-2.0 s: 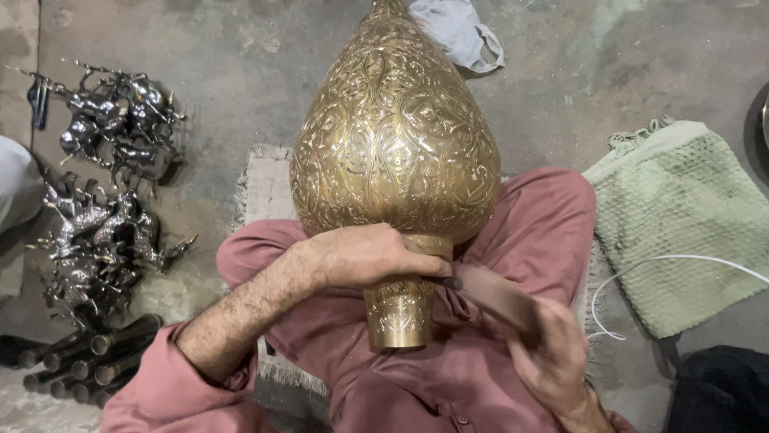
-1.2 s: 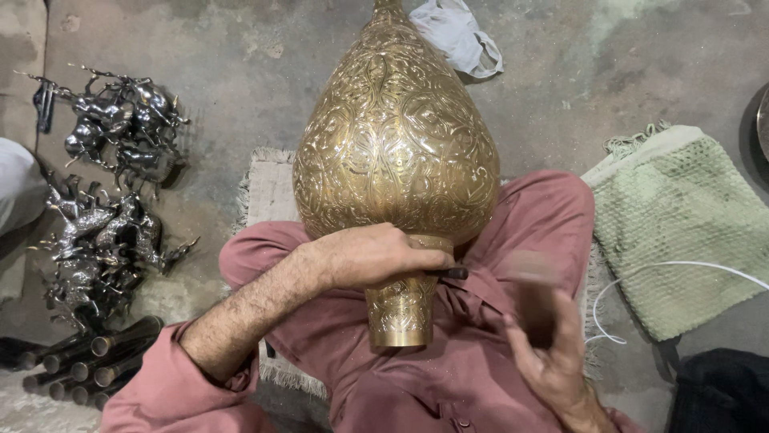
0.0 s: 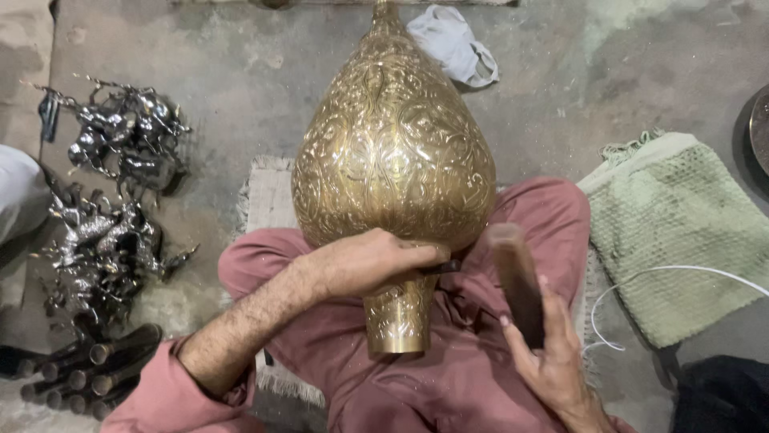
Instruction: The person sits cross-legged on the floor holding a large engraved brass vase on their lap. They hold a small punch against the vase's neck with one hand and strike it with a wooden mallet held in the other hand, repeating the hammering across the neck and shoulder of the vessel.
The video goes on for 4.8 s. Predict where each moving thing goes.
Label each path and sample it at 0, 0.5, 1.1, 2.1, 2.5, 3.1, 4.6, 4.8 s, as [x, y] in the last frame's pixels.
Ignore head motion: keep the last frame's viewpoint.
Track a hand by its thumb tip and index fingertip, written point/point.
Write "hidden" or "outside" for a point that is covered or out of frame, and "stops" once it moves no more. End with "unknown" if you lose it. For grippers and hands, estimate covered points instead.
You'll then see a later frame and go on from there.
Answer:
wooden mallet stick: [520, 295] [501, 282] [536, 302] [530, 295] [506, 288] [506, 271] [509, 285] [513, 288]
right hand: [506, 322]/[542, 274] [508, 316]/[520, 267] [514, 326]/[555, 285] [521, 324]/[552, 284] [518, 328]/[532, 288] [494, 313]/[523, 254] [510, 323]/[536, 280] [515, 322]/[542, 282]

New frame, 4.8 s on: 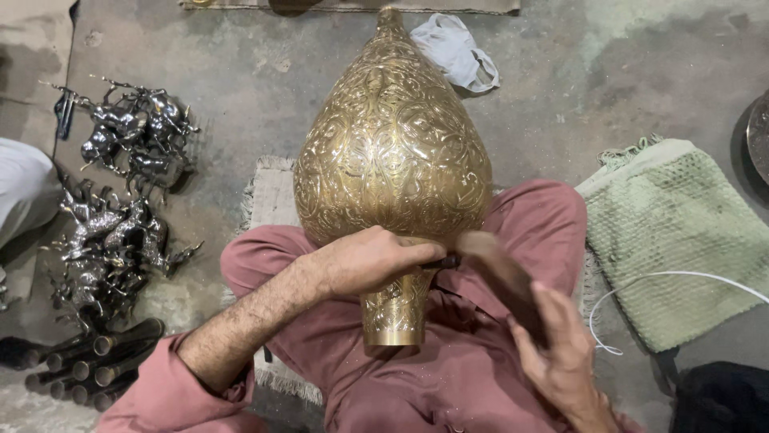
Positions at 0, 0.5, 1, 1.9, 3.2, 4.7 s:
wooden mallet stick: [509, 289] [514, 294] [500, 274] [544, 295] [531, 294] [518, 212]
small metal punch: [442, 262] [434, 265] [437, 258] [443, 260] [441, 261] [337, 259]
left hand: [404, 274]/[441, 253] [405, 267]/[441, 253] [404, 276]/[441, 247] [412, 275]/[438, 251] [409, 275]/[439, 252] [354, 276]/[347, 251]
right hand: [512, 323]/[538, 283] [509, 328]/[532, 293] [499, 311]/[524, 264] [521, 314]/[570, 270] [518, 318]/[557, 279] [491, 245]/[498, 229]

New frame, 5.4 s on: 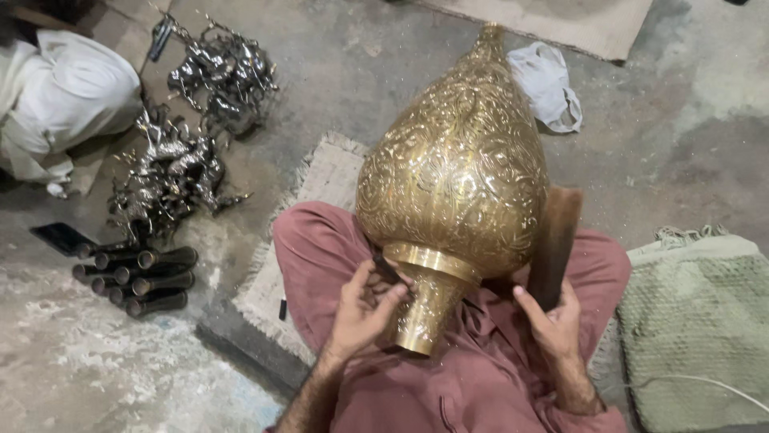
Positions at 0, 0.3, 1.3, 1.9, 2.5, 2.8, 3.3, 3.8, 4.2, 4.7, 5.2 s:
wooden mallet stick: [552, 255] [557, 236] [538, 232] [533, 236] [525, 230] [483, 203] [454, 220] [483, 230] [470, 225] [473, 231] [481, 230]
small metal punch: [388, 271] [397, 271] [429, 267] [427, 266] [400, 272] [402, 271] [397, 272] [398, 286] stops
left hand: [402, 290]/[400, 269] [412, 290]/[407, 267] [430, 286]/[428, 257] [426, 283]/[431, 254] [416, 287]/[408, 266] [414, 286]/[407, 261] [412, 288]/[401, 267] [413, 292]/[381, 264] [412, 291]/[398, 267] [411, 294]/[408, 280] [413, 296]/[386, 263]
right hand: [517, 286]/[530, 274] [522, 278]/[538, 257] [530, 251]/[541, 204] [550, 253]/[535, 219] [533, 257]/[523, 198] [502, 225]/[490, 166] [488, 216]/[455, 184] [497, 234]/[474, 208] [499, 222]/[464, 192] [509, 227]/[463, 204] [500, 229]/[475, 206]

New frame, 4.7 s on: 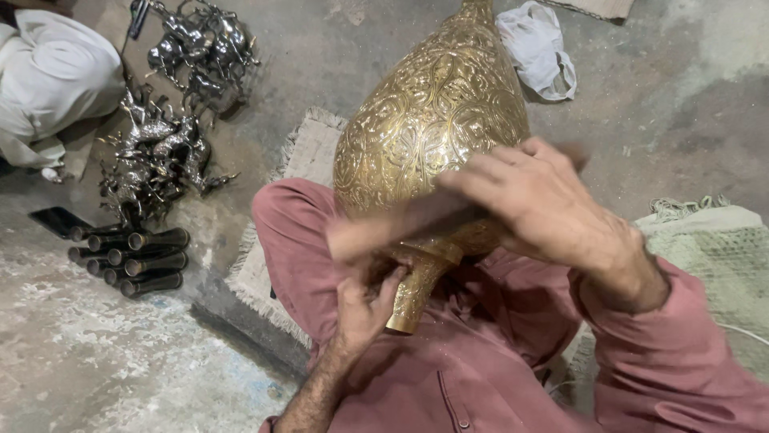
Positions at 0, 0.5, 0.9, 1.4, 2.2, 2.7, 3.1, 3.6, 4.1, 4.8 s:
wooden mallet stick: [451, 206] [461, 205] [453, 199] [453, 205] [456, 209] [487, 211] [523, 235] [507, 226] [510, 238] [510, 202]
small metal punch: [382, 263] [382, 263] [385, 256] [384, 260] [386, 260] [372, 255] [405, 263] stops
left hand: [396, 271]/[392, 257] [397, 274]/[368, 241] [394, 271]/[387, 248] [397, 274]/[388, 251] [399, 270]/[392, 254] [388, 269]/[379, 244] [409, 283]/[409, 255] [406, 282]/[406, 254] [408, 282]/[410, 251] [403, 282]/[401, 252]
right hand: [488, 200]/[439, 177] [482, 203]/[455, 180] [481, 218]/[441, 166] [494, 203]/[447, 178] [488, 222]/[446, 176] [510, 220]/[481, 179] [540, 232]/[520, 199] [517, 244]/[512, 194] [530, 235]/[506, 206] [514, 238]/[527, 177]

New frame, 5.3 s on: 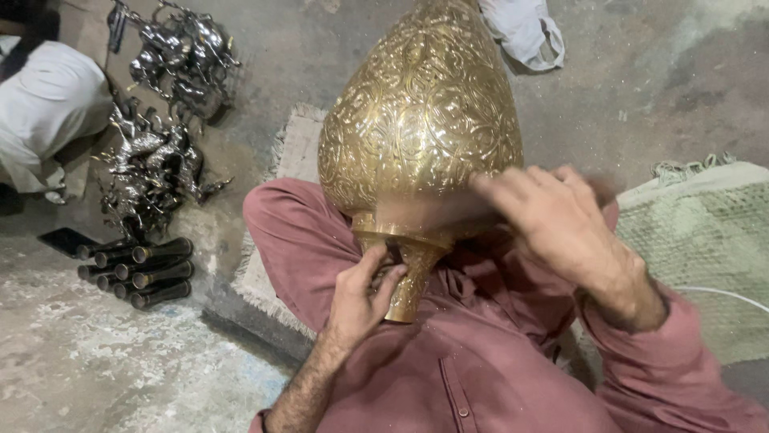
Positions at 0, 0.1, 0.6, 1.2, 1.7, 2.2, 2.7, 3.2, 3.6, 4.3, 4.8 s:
wooden mallet stick: [487, 207] [487, 212] [481, 193] [482, 209] [492, 195] [495, 210] [500, 212] [576, 235] [546, 223] [567, 219] [571, 210]
small metal punch: [393, 251] [389, 265] [394, 250] [396, 253] [398, 250] [396, 254] [392, 250] [333, 232] [322, 235] [368, 230] [377, 228]
left hand: [402, 269]/[392, 250] [402, 271]/[394, 252] [399, 271]/[393, 245] [405, 271]/[393, 246] [403, 271]/[396, 244] [405, 270]/[399, 251] [391, 268]/[393, 253] [347, 247]/[340, 220] [337, 251]/[329, 224] [381, 246]/[380, 221] [388, 244]/[389, 218]
right hand: [526, 204]/[482, 175] [508, 205]/[479, 181] [498, 218]/[490, 162] [507, 219]/[480, 178] [509, 220]/[495, 162] [521, 222]/[488, 185] [528, 215]/[499, 184] [539, 245]/[563, 223] [522, 240]/[544, 215] [539, 245]/[567, 218] [547, 242]/[574, 210]

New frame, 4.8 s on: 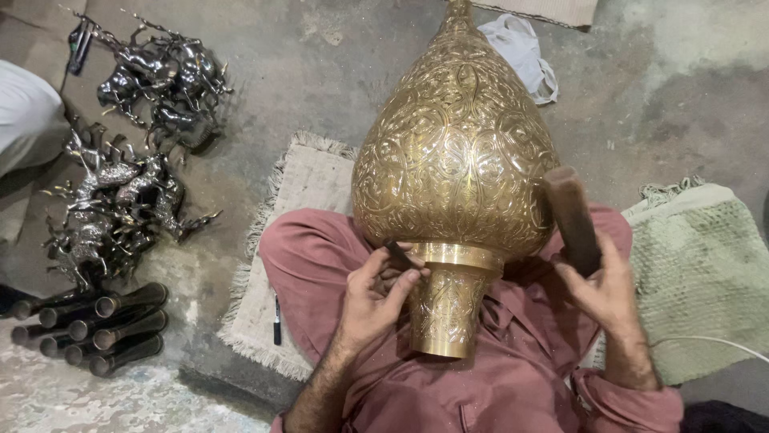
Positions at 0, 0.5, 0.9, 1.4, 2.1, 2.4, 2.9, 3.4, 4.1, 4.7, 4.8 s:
wooden mallet stick: [577, 230] [555, 223] [554, 240] [549, 236] [562, 237] [615, 240] [564, 239] [578, 251] [578, 251] [591, 270] [559, 275]
small metal punch: [401, 257] [444, 257] [441, 261] [444, 259] [411, 246] [310, 239] [260, 266] [373, 238] [450, 252] [472, 260] [471, 261]
left hand: [414, 274]/[414, 246] [438, 279]/[446, 246] [439, 283]/[448, 255] [430, 281]/[447, 250] [418, 260]/[428, 257] [332, 248]/[324, 233] [285, 273]/[267, 261] [388, 259]/[386, 239] [444, 274]/[456, 241] [455, 279]/[478, 253] [455, 280]/[477, 254]
right hand: [558, 262]/[578, 230] [575, 244]/[581, 212] [590, 252]/[575, 216] [577, 241]/[569, 203] [567, 244]/[573, 207] [566, 253]/[587, 238] [536, 236]/[546, 230] [553, 245]/[555, 242] [543, 280]/[568, 245] [564, 305]/[615, 252] [569, 306]/[578, 259]

